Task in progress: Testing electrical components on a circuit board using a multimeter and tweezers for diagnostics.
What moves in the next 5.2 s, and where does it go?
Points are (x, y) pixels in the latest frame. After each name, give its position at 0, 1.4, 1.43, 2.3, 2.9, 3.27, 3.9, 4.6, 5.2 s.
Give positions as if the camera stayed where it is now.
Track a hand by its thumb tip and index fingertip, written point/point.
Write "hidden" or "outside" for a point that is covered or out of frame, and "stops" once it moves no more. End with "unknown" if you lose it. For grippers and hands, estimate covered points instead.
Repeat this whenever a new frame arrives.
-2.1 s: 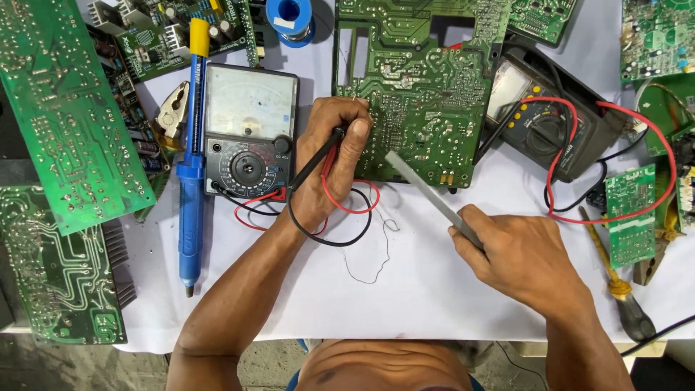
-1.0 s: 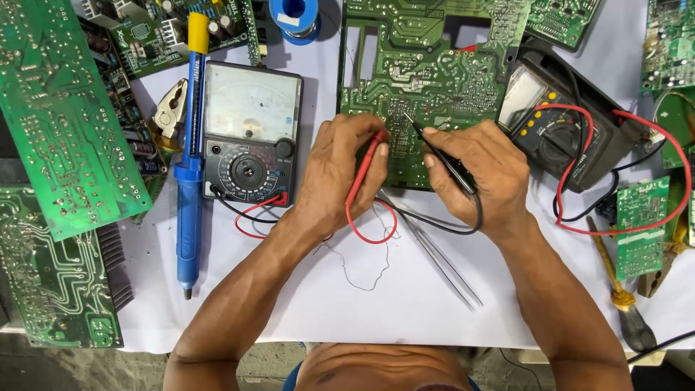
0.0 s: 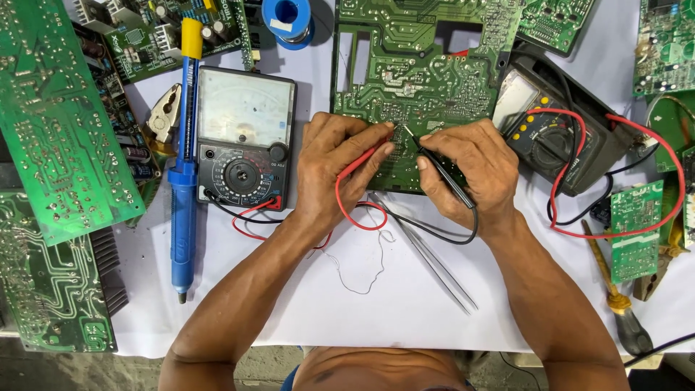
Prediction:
black multimeter probe: (443, 172) (445, 166) (445, 166) (441, 163) (443, 163) (442, 163) (439, 158) stops
right hand: (420, 150)/(422, 142) (421, 143)/(426, 135) (421, 143)/(425, 135) (418, 144)/(421, 134) (420, 143)/(421, 133) (420, 143)/(420, 133) (416, 140)/(415, 127) stops

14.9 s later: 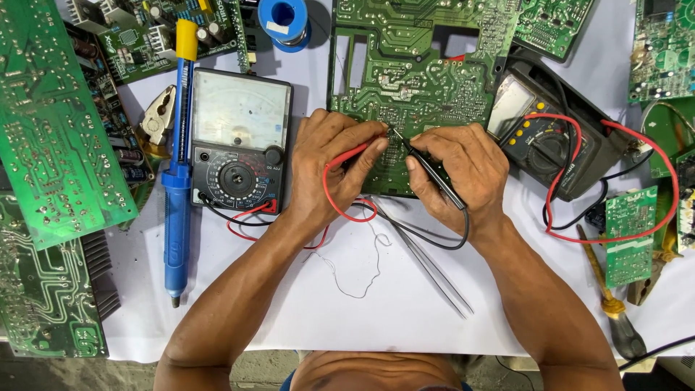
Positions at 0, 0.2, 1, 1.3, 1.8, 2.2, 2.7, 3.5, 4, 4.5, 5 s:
red multimeter probe: (351, 153) (350, 153) (359, 159) (358, 159) (364, 162) (363, 163) (358, 160) (348, 154) stops

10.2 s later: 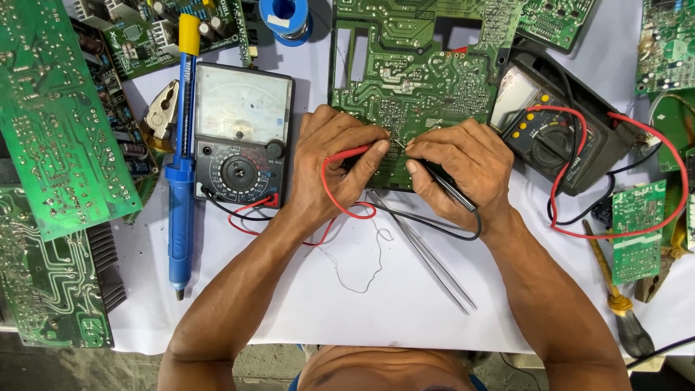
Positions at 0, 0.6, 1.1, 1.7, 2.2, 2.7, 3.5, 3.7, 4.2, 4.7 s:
black multimeter probe: (442, 180) (435, 174) (431, 175) (430, 175) (433, 172) (430, 175) (428, 169) (428, 168) (427, 169) (433, 159)
left hand: (388, 141)/(390, 135) (386, 141)/(388, 133) (384, 139)/(386, 135) (381, 138)/(382, 134) (381, 136)/(384, 128) (382, 136)/(384, 128) (380, 130)/(381, 119) stops
right hand: (408, 156)/(407, 152) (409, 149)/(407, 142) (406, 151)/(401, 146) (403, 155)/(399, 146) (404, 152)/(400, 141) (404, 153)/(399, 144) (402, 148)/(398, 137) (403, 149)/(398, 136) (402, 148)/(398, 137) (401, 140)/(402, 126)

